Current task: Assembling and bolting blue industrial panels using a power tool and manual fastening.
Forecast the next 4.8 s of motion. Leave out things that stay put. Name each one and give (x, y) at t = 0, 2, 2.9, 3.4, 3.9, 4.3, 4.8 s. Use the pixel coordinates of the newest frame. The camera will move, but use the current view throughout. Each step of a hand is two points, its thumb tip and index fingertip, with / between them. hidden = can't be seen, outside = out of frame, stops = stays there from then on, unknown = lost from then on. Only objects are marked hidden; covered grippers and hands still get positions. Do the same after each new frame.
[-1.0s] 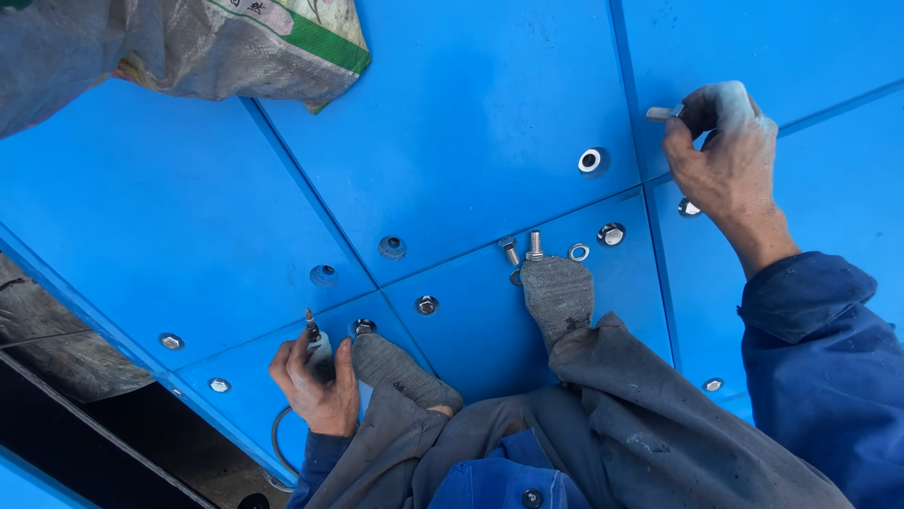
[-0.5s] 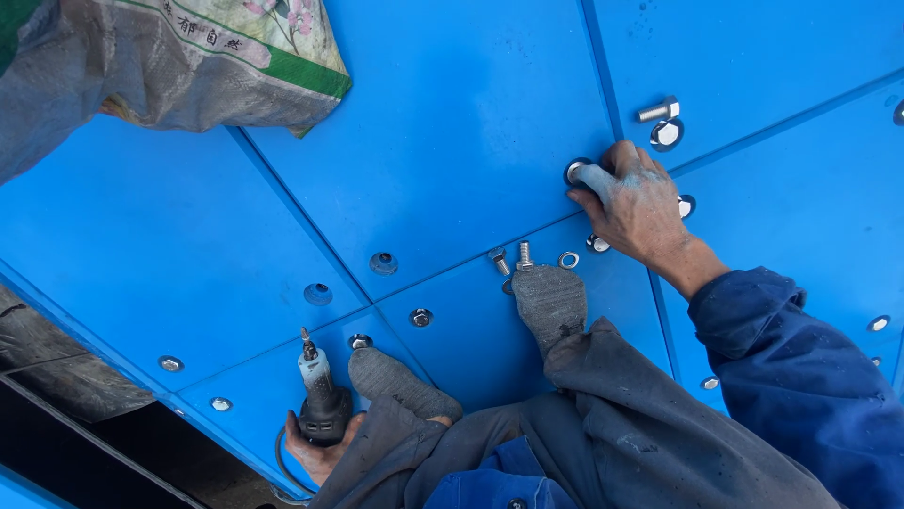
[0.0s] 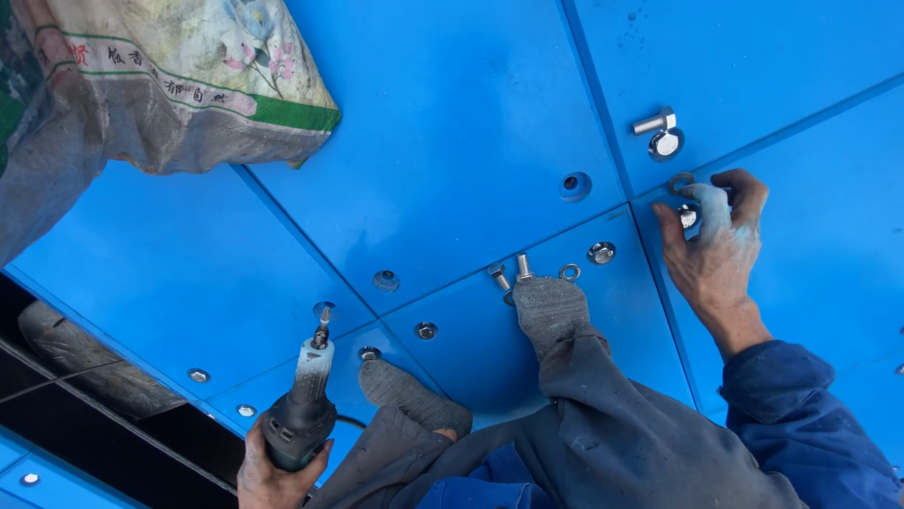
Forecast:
green Makita die grinder: (301, 410) (484, 362) (500, 319) (488, 317) (514, 320) (524, 320) (506, 333)
left hand: (321, 445)/(256, 411) (500, 441)/(483, 370) (524, 439)/(446, 333) (395, 333)/(413, 300) (435, 354)/(438, 308) (458, 354)/(456, 309) (434, 357)/(447, 342)
right hand: (657, 207)/(685, 191) (560, 216)/(538, 227) (561, 199)/(538, 209) (572, 195)/(546, 208) (581, 200)/(552, 219) (586, 199)/(556, 218) (581, 207)/(553, 216)

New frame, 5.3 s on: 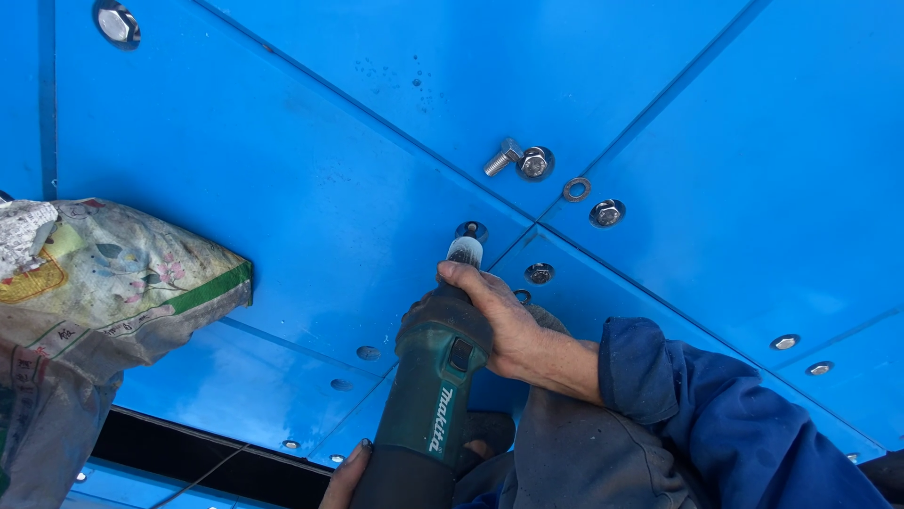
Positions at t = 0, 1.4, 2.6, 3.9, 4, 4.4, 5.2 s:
green Makita die grinder: (427, 407) (421, 401) (449, 405) outside outside outside (334, 500)
left hand: (364, 434)/(400, 433) (369, 432)/(420, 414) (399, 492)/(407, 448) outside outside outside outside
right hand: (453, 269)/(438, 281) (451, 264)/(438, 278) (461, 271)/(443, 283) (325, 444)/(330, 453) (326, 437)/(332, 444) (333, 412)/(339, 421) (344, 395)/(351, 403)

